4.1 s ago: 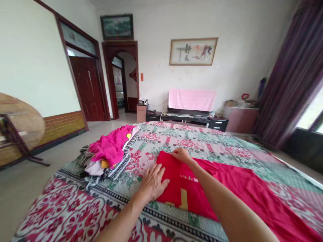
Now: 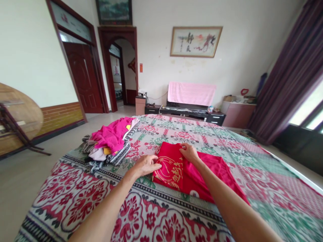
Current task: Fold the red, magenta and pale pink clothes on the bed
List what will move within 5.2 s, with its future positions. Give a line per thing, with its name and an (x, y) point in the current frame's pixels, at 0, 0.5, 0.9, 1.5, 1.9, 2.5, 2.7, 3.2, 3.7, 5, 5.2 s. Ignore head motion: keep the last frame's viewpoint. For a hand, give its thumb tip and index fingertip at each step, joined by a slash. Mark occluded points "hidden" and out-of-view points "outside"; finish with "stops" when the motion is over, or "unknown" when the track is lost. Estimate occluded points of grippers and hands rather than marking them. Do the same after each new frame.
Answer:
red shirt with gold print: (192, 173) (196, 172) (196, 172) (197, 172) (198, 171) (196, 174) (196, 173) (198, 174) (199, 174) (191, 175) (192, 174)
left hand: (160, 166)/(158, 160) (158, 172)/(157, 160) (151, 179)/(155, 166) (149, 177)/(155, 172) (151, 178)/(156, 177) (152, 178)/(156, 177) (151, 180)/(157, 180) (154, 167)/(158, 162) (161, 167)/(162, 158) (168, 175)/(167, 164) (167, 175)/(168, 164)
right hand: (181, 150)/(180, 147) (188, 171)/(182, 170) (187, 181)/(176, 175) (187, 182)/(177, 177) (186, 188)/(177, 181) (164, 179)/(162, 179) (165, 182)/(162, 182) (165, 190)/(160, 187) (168, 181)/(170, 190) (181, 145)/(182, 151) (182, 145)/(183, 148)

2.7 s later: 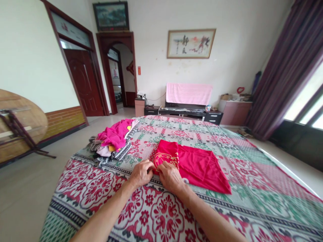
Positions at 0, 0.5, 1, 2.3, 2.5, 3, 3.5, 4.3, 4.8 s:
left hand: (150, 170)/(155, 171) (152, 160)/(155, 156) (159, 160)/(159, 153) (164, 167)/(164, 158) (164, 167)/(164, 158) (163, 166)/(163, 158) (167, 173)/(168, 171) (155, 154)/(157, 155) (155, 163)/(149, 169)
right hand: (162, 172)/(159, 172) (162, 177)/(157, 175) (164, 169)/(165, 177) (177, 142)/(178, 147) (178, 142)/(179, 144) (173, 152)/(174, 146) (178, 153)/(178, 151) (178, 154)/(178, 157) (181, 152)/(179, 152)

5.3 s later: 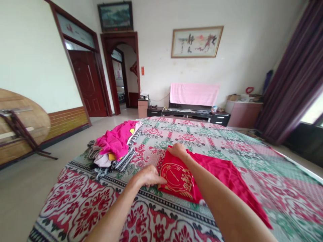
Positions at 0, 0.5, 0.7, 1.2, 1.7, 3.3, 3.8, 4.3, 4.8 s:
red shirt with gold print: (201, 179) (201, 177) (202, 178) (201, 176) (200, 175) (201, 177) (203, 177) (213, 182) (212, 182)
left hand: (165, 181)/(157, 186) (164, 187)/(160, 181) (164, 194)/(162, 186) (158, 185)/(161, 186) (153, 186)/(157, 187) (160, 184)/(152, 185) (160, 180)/(155, 182) (203, 183)/(192, 185) (201, 176)/(198, 178)

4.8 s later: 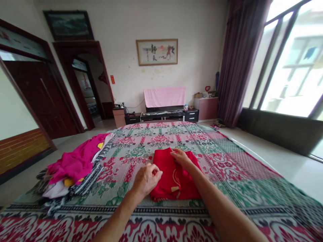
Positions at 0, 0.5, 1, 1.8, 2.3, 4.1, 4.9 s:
left hand: (161, 172)/(160, 175) (162, 183)/(162, 176) (163, 183)/(163, 175) (162, 182)/(162, 173) (171, 198)/(172, 188) (157, 190)/(159, 183) (158, 193)/(163, 192)
right hand: (171, 153)/(171, 150) (171, 159)/(167, 150) (172, 159)/(169, 150) (175, 156)/(173, 152) (176, 155)/(174, 152) unknown

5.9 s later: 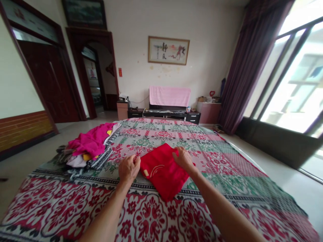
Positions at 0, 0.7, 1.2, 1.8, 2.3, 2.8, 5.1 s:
red shirt with gold print: (166, 169) (163, 166) (162, 163) (161, 162) (162, 162) (162, 163) (158, 154)
left hand: (137, 159)/(136, 157) (139, 149)/(137, 149) (138, 152)/(135, 150) (139, 152)/(140, 151) (137, 151)/(137, 152) (139, 153)/(142, 151) (142, 160)/(148, 150)
right hand: (173, 153)/(173, 151) (175, 149)/(176, 151) (179, 150)/(178, 152) (175, 147)/(176, 151) (172, 143)/(173, 149) (170, 143)/(171, 145) (176, 150)/(168, 146)

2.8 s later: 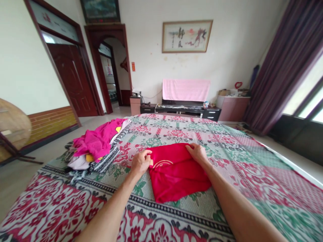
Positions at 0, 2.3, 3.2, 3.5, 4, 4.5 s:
red shirt with gold print: (176, 170) (171, 159) (171, 154) (169, 155) (170, 154) (171, 159)
left hand: (148, 156)/(152, 153) (151, 165)/(159, 153) (150, 154)/(151, 158) (148, 154)/(145, 155) (147, 148)/(147, 152) (148, 155)/(144, 160)
right hand: (187, 146)/(188, 147) (194, 156)/(184, 150) (189, 145)/(189, 146) (186, 147)/(188, 144) (188, 148)/(185, 145) (189, 145)/(188, 144)

